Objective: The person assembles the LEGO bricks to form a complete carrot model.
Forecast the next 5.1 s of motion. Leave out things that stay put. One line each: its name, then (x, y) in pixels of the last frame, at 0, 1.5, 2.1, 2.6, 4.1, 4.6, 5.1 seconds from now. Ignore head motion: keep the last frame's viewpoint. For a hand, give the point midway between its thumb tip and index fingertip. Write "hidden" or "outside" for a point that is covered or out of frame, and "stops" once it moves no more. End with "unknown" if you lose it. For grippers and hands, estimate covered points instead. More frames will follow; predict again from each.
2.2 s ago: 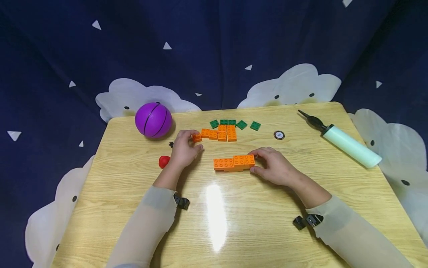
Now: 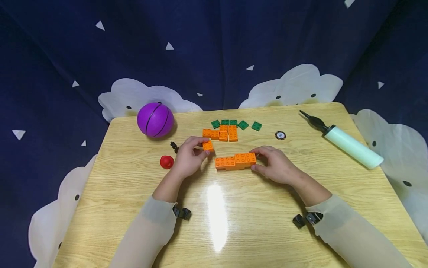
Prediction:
small orange square brick: (208, 147) (229, 159) stops
left hand: (211, 146) (232, 159) (233, 158) (233, 158) (210, 133) stops

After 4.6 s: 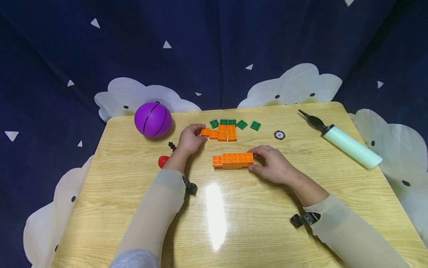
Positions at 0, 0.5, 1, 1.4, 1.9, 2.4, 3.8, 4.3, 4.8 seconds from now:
small orange square brick: (205, 132) (205, 135) (206, 138) (207, 141) (209, 145) (214, 154) (217, 158) stops
left hand: (208, 132) (207, 134) (208, 137) (209, 140) (211, 146) (216, 155) (220, 159) stops

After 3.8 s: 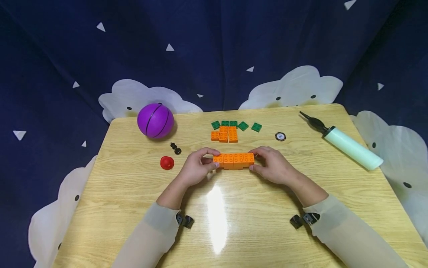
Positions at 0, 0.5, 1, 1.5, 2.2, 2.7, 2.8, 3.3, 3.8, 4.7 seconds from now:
left hand: (222, 160) (222, 161) (222, 161) (220, 155) (216, 143) (216, 139) stops

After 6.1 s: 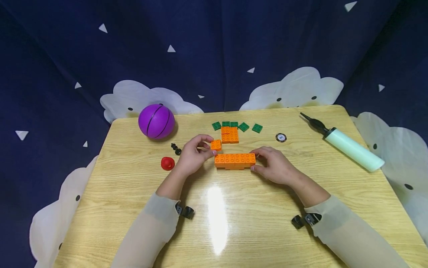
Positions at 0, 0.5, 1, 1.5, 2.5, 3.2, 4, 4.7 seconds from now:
small orange square brick: (216, 145) (221, 153) (223, 156) stops
left hand: (217, 146) (222, 153) (224, 157) (226, 156) (227, 157) (224, 149) (223, 139) (225, 137)

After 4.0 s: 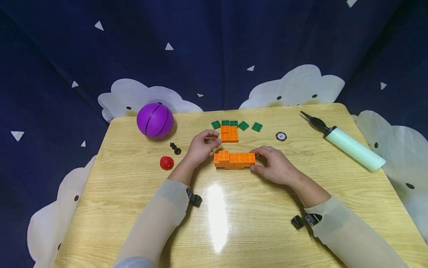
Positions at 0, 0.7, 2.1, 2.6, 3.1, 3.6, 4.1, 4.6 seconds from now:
small orange square brick: (225, 138) (225, 138) (222, 138) (219, 135) (225, 140) (232, 149) (234, 154) (234, 156)
left hand: (222, 138) (224, 137) (221, 137) (220, 136) (226, 142) (234, 148) (237, 154) (237, 156)

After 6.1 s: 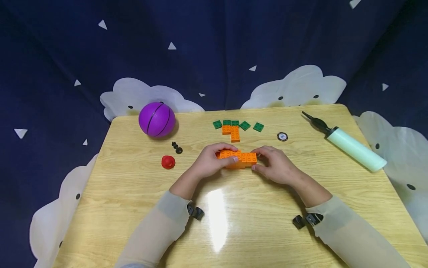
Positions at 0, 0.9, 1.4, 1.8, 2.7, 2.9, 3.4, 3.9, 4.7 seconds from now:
small orange square brick: (235, 138) (235, 138) (235, 138) (235, 138) (234, 140) (233, 140) (231, 137) (233, 139) (243, 146)
left hand: (239, 154) (231, 137) (233, 137) (234, 138) (234, 142) (233, 141) (231, 138) (233, 139) (244, 145)

